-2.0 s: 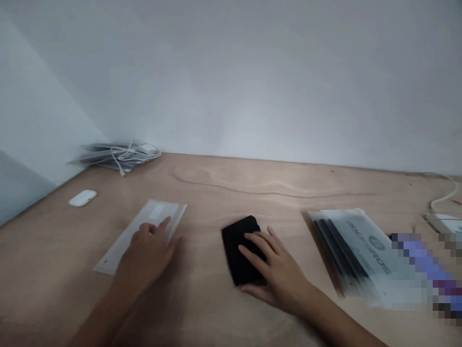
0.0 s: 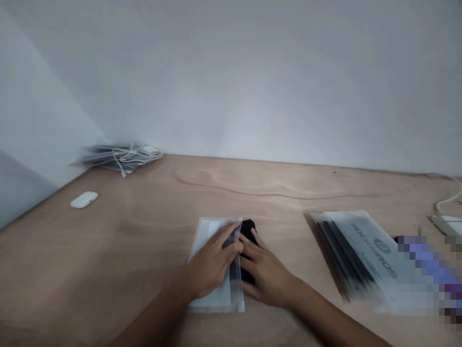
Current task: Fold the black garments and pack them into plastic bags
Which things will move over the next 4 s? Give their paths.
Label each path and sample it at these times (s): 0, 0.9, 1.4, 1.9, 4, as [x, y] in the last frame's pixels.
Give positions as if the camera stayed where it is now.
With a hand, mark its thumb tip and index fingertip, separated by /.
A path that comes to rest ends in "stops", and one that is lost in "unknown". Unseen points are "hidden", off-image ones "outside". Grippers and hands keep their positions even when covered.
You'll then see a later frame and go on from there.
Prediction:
frosted ROCKBROS zip bag: [215, 265] [214, 271] [216, 272] [215, 268] [383, 256]
left hand: [234, 252]/[244, 251] [236, 253]/[241, 256] [234, 257]/[243, 261] [236, 317]/[245, 300] [211, 231]/[210, 218]
right hand: [240, 280]/[225, 253] [256, 274]/[233, 258] [235, 271]/[227, 266] [253, 295]/[247, 291] [381, 224]/[379, 208]

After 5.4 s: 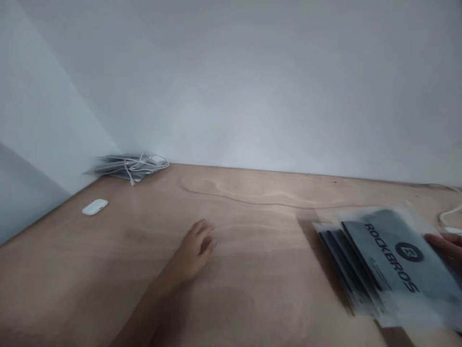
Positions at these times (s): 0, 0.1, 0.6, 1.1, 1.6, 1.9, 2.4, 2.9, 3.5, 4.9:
frosted ROCKBROS zip bag: [378, 263] [377, 263] [238, 293] [223, 273] [225, 285] [225, 285] [233, 282] [188, 268] [156, 266] [156, 266]
black fabric garment: hidden hidden hidden hidden hidden [249, 275] [276, 263] [284, 261] [245, 248] [250, 276]
left hand: [212, 239]/[215, 228] [215, 232]/[220, 221] [244, 235]/[248, 240] [220, 218]/[224, 223] [235, 228]/[239, 233] [236, 229]/[239, 232] [239, 233]/[241, 232] [219, 265]/[229, 242] [216, 241]/[215, 221] [236, 274]/[242, 249]

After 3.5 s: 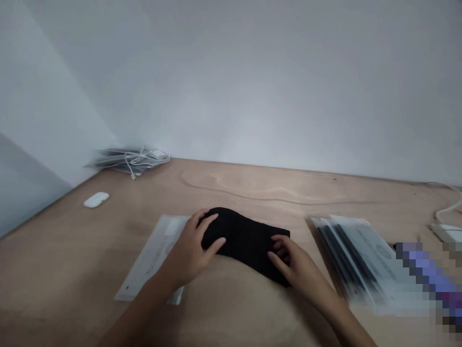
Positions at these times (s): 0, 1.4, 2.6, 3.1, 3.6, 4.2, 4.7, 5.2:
black fabric garment: [245, 241] [251, 267] [254, 247] [251, 224] stops
frosted ROCKBROS zip bag: [379, 262] [379, 262] [379, 262] [382, 262] [306, 271] [282, 302] [267, 283] [245, 263]
left hand: [217, 234]/[216, 215] [236, 266]/[242, 242] [244, 299]/[257, 267] [240, 299]/[254, 267] [245, 257]/[249, 243] [246, 262]/[250, 275] [240, 257]/[242, 276] [222, 236]/[222, 252]
right hand: [271, 250]/[270, 241] [267, 275]/[265, 246] [321, 241]/[315, 229] [374, 238]/[386, 259] [304, 247]/[305, 253] [247, 256]/[248, 264] [249, 260]/[248, 263] [267, 263]/[268, 267]

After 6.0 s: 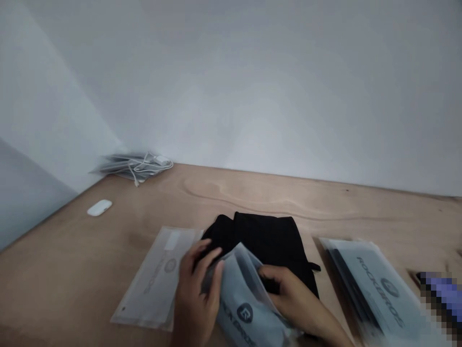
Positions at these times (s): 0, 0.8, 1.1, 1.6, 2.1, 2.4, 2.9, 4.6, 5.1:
frosted ROCKBROS zip bag: [247, 307] [166, 276] [159, 273] [149, 262] stops
black fabric garment: [269, 283] [279, 275] [279, 274] [279, 274] [269, 272] [266, 268] [254, 247] [252, 256] [252, 256]
frosted ROCKBROS zip bag: [383, 292] [383, 292] [383, 292] [383, 292] [383, 292] [383, 292] [383, 292] [381, 292] [308, 333]
left hand: [219, 265]/[220, 252] [150, 252]/[150, 251] [186, 286]/[191, 262] [171, 280]/[183, 257] [238, 266]/[247, 243] [240, 267]/[241, 234] [210, 229]/[206, 204] [239, 308]/[255, 278] [254, 308]/[256, 282]
right hand: [247, 297]/[248, 297] [285, 265]/[281, 263] [286, 265]/[283, 267] [288, 265]/[283, 256] [281, 259]/[278, 263] [289, 251]/[285, 247] [305, 225]/[305, 220] [388, 269]/[394, 284] [307, 290]/[311, 302]

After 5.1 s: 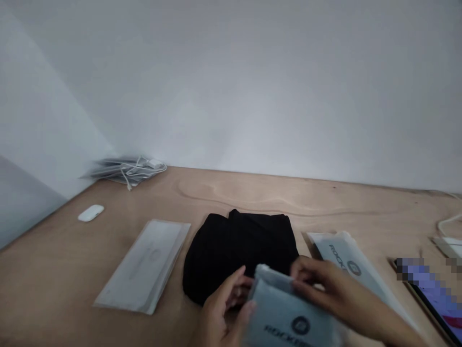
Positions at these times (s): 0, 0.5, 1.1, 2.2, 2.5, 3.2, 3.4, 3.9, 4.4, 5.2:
frosted ROCKBROS zip bag: [292, 316] [254, 325] [232, 314] [156, 274] [153, 271] [146, 262] stops
black fabric garment: hidden hidden hidden [254, 275] [258, 272] [254, 272] [255, 267] [248, 247] [251, 251] [267, 250]
right hand: [294, 280]/[298, 290] [234, 284]/[234, 293] [277, 288]/[278, 298] [269, 260]/[263, 251] [276, 258]/[271, 248] [276, 256]/[271, 252] [281, 251]/[275, 251] [292, 222]/[292, 217] [301, 223]/[297, 223] [309, 302]/[293, 296]

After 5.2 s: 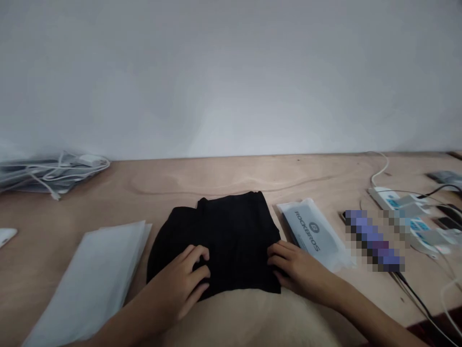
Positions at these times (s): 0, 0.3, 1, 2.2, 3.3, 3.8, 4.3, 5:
black fabric garment: [220, 246] [220, 247] [222, 252] [204, 259] stops
frosted ROCKBROS zip bag: [312, 233] [312, 233] [312, 233] hidden [225, 340] [195, 326] outside [168, 316]
left hand: [201, 281]/[208, 285] [202, 290]/[206, 292] [203, 213]/[196, 218] [215, 283]/[224, 249] [191, 305]/[206, 302] [159, 282]/[170, 286] [183, 290]/[194, 299] [147, 300]/[152, 290]
right hand: [278, 272]/[264, 271] [278, 279]/[272, 278] [255, 206]/[249, 192] unknown

